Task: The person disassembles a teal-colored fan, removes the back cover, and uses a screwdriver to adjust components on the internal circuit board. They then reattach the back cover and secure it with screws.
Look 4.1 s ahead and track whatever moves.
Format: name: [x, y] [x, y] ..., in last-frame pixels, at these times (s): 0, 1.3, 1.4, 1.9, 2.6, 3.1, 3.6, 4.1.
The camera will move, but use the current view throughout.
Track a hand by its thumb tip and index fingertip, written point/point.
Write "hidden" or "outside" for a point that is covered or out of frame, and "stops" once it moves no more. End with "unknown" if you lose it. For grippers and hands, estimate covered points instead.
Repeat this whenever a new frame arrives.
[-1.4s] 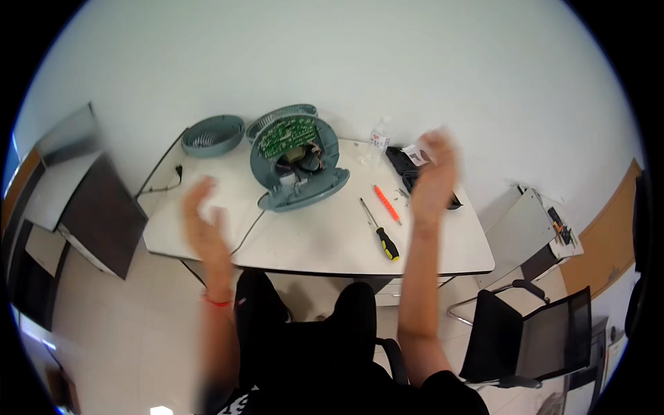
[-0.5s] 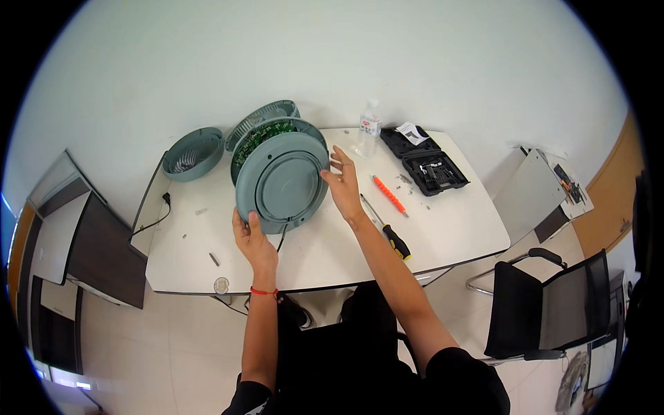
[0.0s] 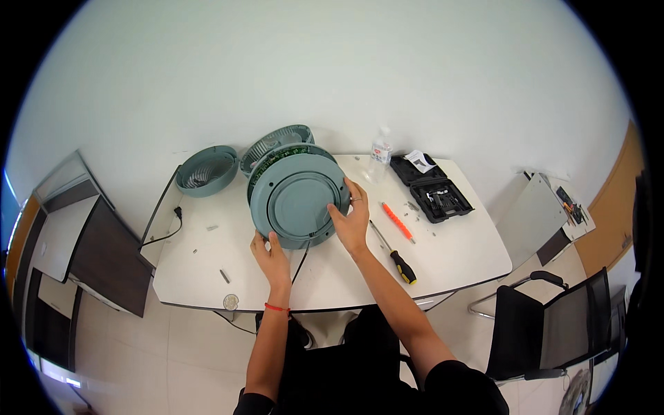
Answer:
round teal fan base cover: [300, 200] [312, 237] [310, 234] [308, 192] [297, 189] [301, 190] [306, 187] [307, 183]
left hand: [273, 234]/[260, 227] [289, 255]/[269, 253] [291, 253]/[271, 251] [296, 227]/[298, 226] [276, 219]/[255, 216] [284, 224]/[254, 201] [288, 223]/[258, 200] [293, 219]/[262, 200]
right hand: [332, 206]/[347, 178] [346, 225]/[356, 199] [347, 221]/[353, 195] [345, 176]/[332, 147] [329, 172]/[323, 148] [341, 186]/[342, 159] [342, 178]/[341, 152] [343, 173]/[340, 147]

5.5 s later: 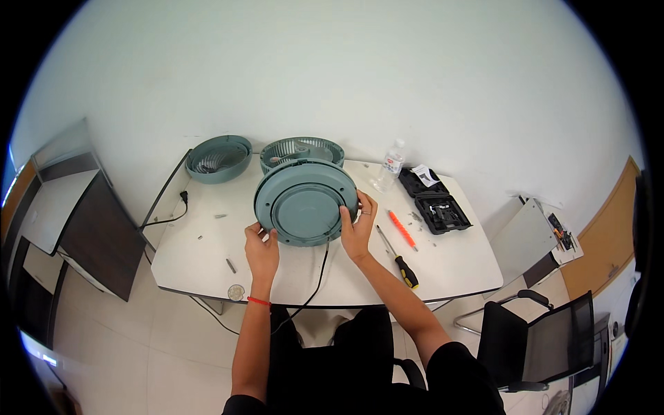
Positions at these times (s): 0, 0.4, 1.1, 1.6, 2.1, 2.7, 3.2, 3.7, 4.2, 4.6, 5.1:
teal fan body with circuit board: [303, 169] [306, 168] [309, 167] [313, 167] [314, 169] [318, 166] stops
left hand: [275, 232]/[259, 225] [275, 233]/[255, 219] [261, 222]/[245, 206] [281, 229]/[252, 205] [282, 236]/[256, 213] [281, 228]/[259, 210] [282, 219]/[259, 204] [282, 210]/[271, 188] [281, 207]/[278, 186] [277, 206]/[273, 183] [277, 201]/[272, 178]
right hand: [343, 208]/[358, 191] [340, 210]/[356, 196] [334, 212]/[352, 199] [340, 213]/[357, 202] [346, 214]/[362, 201] [348, 212]/[364, 200] [348, 211]/[364, 201] [350, 213]/[364, 204] [349, 212]/[365, 203] [346, 211]/[361, 202] [343, 211]/[359, 201]

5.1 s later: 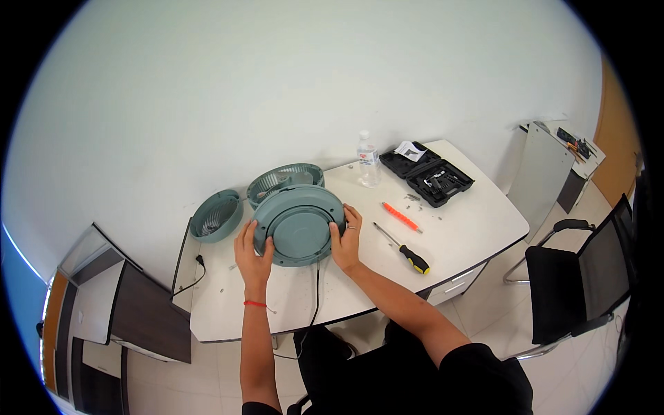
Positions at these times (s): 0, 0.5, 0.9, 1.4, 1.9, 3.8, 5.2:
left hand: [268, 239]/[254, 221] [266, 244]/[250, 228] [266, 242]/[244, 225] [266, 236]/[248, 220] [245, 232]/[253, 231] [250, 238]/[259, 232] [255, 246]/[271, 245]
right hand: [332, 223]/[344, 207] [329, 223]/[341, 205] [329, 220]/[341, 202] [345, 206]/[341, 207] [348, 208]/[342, 209] [348, 203]/[342, 204] [356, 207]/[350, 217]

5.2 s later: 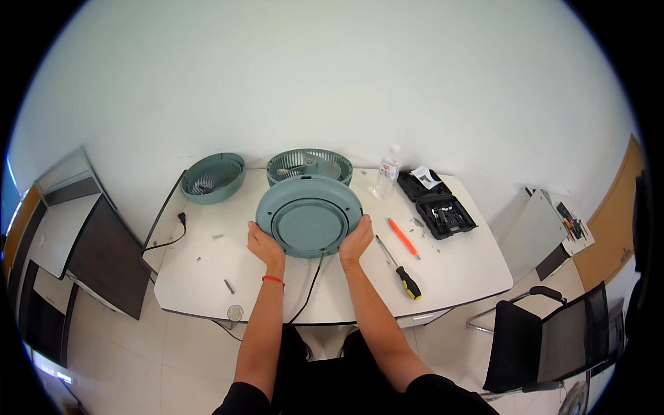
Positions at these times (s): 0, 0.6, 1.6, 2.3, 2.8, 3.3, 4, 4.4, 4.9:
teal fan body with circuit board: [309, 182] [309, 181] [333, 188] stops
black and yellow screwdriver: [399, 270] [399, 270] [399, 270] [398, 267] [424, 264] [411, 297] [442, 308] [455, 298] [454, 294]
left hand: [249, 222]/[265, 226] [249, 231]/[266, 230] [253, 229]/[270, 224] [241, 235]/[256, 233] [338, 290]/[343, 290] [371, 269]/[371, 260] [373, 266]/[371, 263] [387, 281]/[382, 264] [386, 279]/[384, 264]
right hand: [366, 215]/[355, 222] [365, 211]/[357, 211] [396, 239]/[401, 232] [400, 280]/[405, 272] [426, 278]/[425, 273] [419, 309]/[417, 303] [443, 325]/[443, 313] [451, 314]/[458, 306] [454, 308]/[459, 301]

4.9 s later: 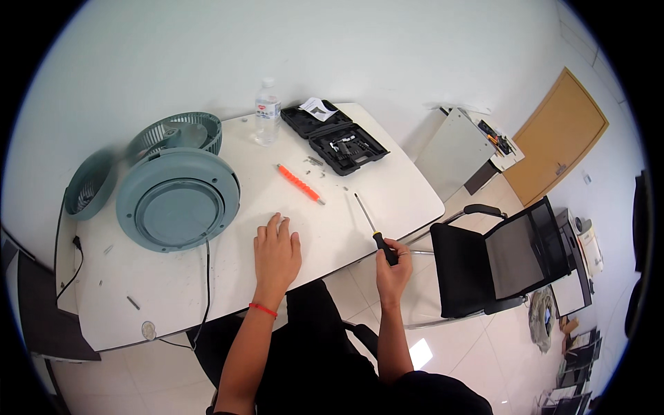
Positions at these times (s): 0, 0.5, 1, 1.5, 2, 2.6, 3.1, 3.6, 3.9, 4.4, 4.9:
round teal fan base cover: [177, 200] [177, 200] [177, 200] [177, 200] [177, 200] [179, 201] [189, 208] [203, 253] [198, 266] [189, 269] [179, 281]
teal fan body with circuit board: [175, 151] [175, 151] [175, 151] [175, 151] [175, 151] [175, 151] [175, 151] [175, 151] [175, 151] [175, 151] [165, 201]
black and yellow screwdriver: [378, 237] [370, 236] [369, 236] [357, 233] [282, 214] stops
left hand: [293, 238]/[285, 221] [292, 240]/[287, 224] [292, 242]/[288, 227] [288, 240]/[296, 228] [138, 279]/[129, 263] [143, 225]/[117, 207] [158, 230]/[126, 212] [180, 283]/[136, 268] [178, 294]/[136, 286] [160, 305]/[127, 290] [145, 325]/[118, 302]
right hand: [382, 251]/[387, 242] [376, 251]/[381, 242] [374, 252]/[379, 244] [363, 250]/[367, 241] [290, 234]/[289, 214] [222, 211]/[239, 182] [239, 209]/[250, 197] [255, 250]/[261, 233] [260, 263]/[256, 242] [303, 229]/[304, 218] [236, 202]/[239, 183]

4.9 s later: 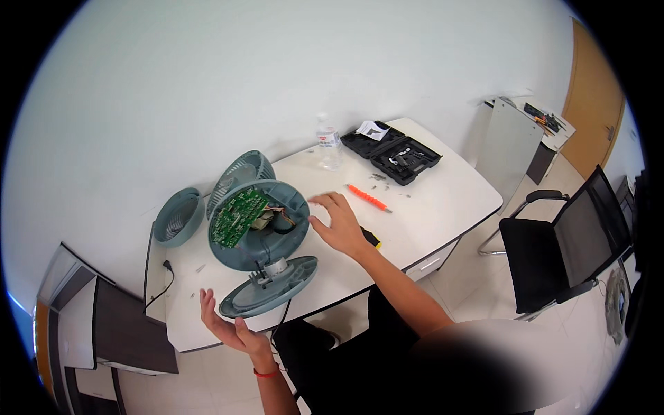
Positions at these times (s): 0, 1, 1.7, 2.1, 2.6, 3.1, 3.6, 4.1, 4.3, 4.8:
round teal fan base cover: [268, 287] [231, 298] stops
teal fan body with circuit board: [256, 215] [254, 220] [248, 220] stops
left hand: [235, 315]/[214, 296] [311, 252]/[303, 235] [278, 213]/[272, 214] stops
right hand: [314, 218]/[315, 202] [300, 209]/[298, 202] [301, 210]/[302, 203] [302, 209]/[302, 202] [302, 208]/[303, 201] [302, 209]/[304, 202] [300, 210]/[302, 205] stops

